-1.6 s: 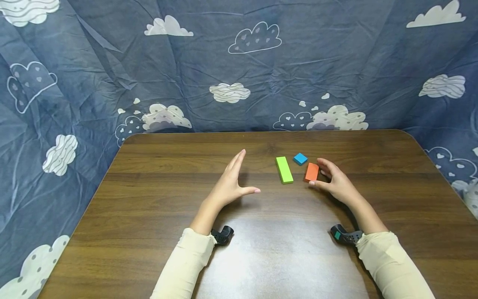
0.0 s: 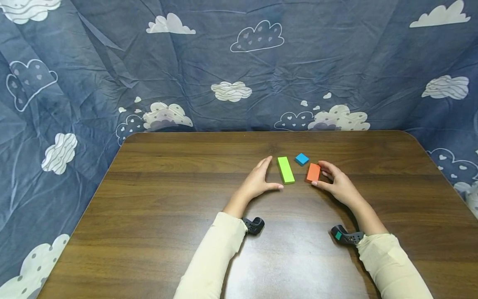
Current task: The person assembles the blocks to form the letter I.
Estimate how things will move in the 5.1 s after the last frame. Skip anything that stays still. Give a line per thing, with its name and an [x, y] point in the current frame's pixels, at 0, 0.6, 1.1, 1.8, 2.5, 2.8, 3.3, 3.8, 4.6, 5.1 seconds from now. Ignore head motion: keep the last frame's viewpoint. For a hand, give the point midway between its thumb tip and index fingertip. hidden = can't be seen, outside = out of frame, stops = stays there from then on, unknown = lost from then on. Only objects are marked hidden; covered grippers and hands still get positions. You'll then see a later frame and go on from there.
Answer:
long green block: [286, 170] [286, 170] [286, 169] [283, 165] [270, 174] [268, 179] [268, 186] [268, 185] [266, 191] [266, 191]
orange rectangular block: [313, 173] [313, 173] [313, 173] [313, 173] [313, 173] [313, 173] [313, 173] [313, 173] [312, 174] [305, 182]
right hand: [321, 171] [321, 172] [321, 171] [320, 171] [320, 172] [321, 172] [321, 170] [321, 170] [320, 174] [312, 184]

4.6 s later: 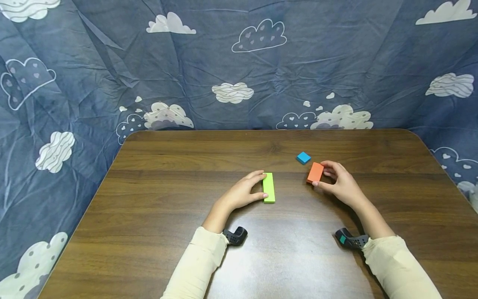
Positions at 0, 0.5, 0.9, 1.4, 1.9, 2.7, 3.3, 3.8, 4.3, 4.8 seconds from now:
orange rectangular block: [315, 173] [308, 182] [299, 193] [289, 204] [282, 214] [274, 221] [273, 220] stops
right hand: [323, 173] [316, 183] [307, 194] [296, 206] [287, 215] [281, 222] stops

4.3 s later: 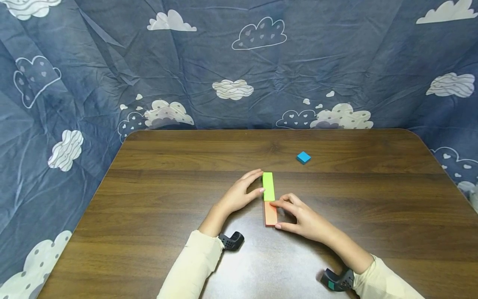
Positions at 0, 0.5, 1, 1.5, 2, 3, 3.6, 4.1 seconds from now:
left hand: [270, 180] [272, 192] [274, 198] [274, 198] unknown
right hand: [278, 214] [278, 214] [278, 213] [284, 187] [299, 160] [311, 157] stops

